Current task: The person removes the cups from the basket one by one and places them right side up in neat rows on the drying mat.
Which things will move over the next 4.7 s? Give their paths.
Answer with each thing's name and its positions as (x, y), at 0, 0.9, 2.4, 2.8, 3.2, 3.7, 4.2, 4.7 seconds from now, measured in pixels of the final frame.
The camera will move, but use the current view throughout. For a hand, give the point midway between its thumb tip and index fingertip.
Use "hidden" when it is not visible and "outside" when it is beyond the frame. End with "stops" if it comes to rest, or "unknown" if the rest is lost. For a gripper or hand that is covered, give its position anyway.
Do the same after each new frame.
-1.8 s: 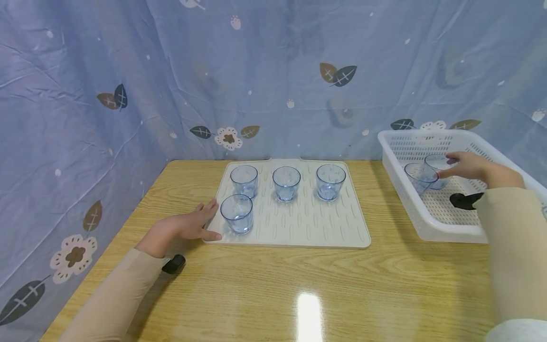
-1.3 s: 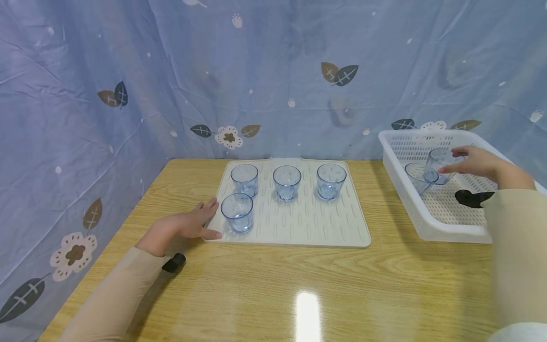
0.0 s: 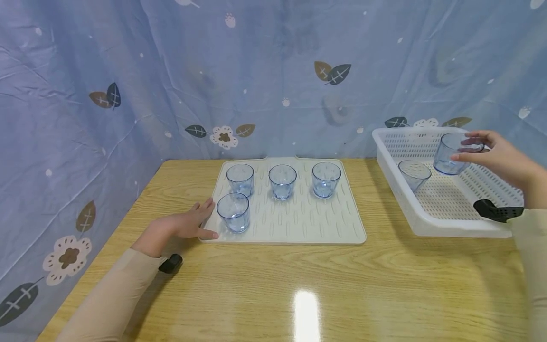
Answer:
clear blue cup: (454, 154) (441, 149) (376, 161) (359, 176) (338, 190) (316, 202) (302, 205) (288, 213)
right hand: (462, 143) (443, 140) (373, 150) (353, 169) (330, 185) (310, 199) (296, 202) (282, 207)

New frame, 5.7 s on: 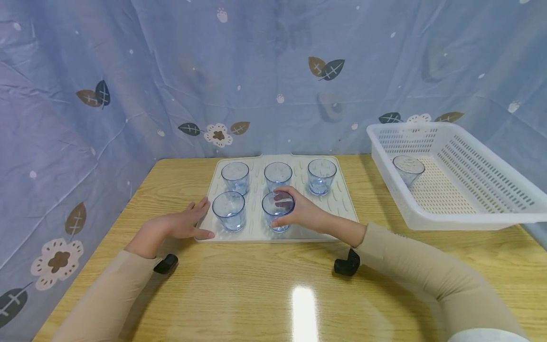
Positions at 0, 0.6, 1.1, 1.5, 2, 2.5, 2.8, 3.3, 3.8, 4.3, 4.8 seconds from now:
right hand: (274, 207) (273, 206) (282, 199) (298, 185) (335, 151) (394, 111) (407, 108) (409, 138) (411, 162) (410, 171) (408, 171)

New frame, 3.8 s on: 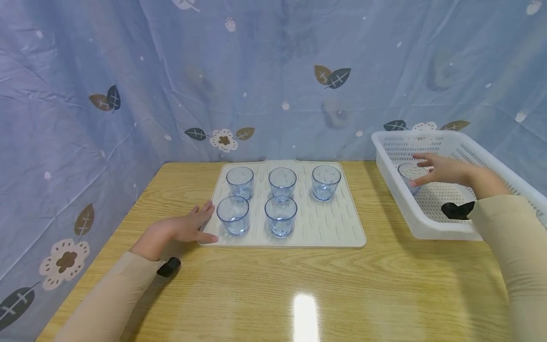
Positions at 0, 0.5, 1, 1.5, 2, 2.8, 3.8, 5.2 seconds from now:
clear blue cup: (412, 178) (412, 177) (413, 178) (412, 170) (416, 167) (428, 158) (394, 154) (352, 204)
right hand: (416, 169) (415, 178) (413, 178) (413, 170) (418, 162) (429, 146) (389, 145) (343, 194)

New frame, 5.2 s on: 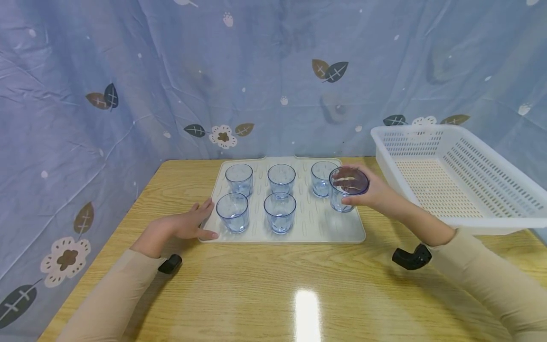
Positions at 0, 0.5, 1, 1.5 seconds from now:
clear blue cup: (346, 189) (338, 203) (334, 212) (334, 213)
right hand: (340, 185) (333, 202) (330, 210) (330, 211)

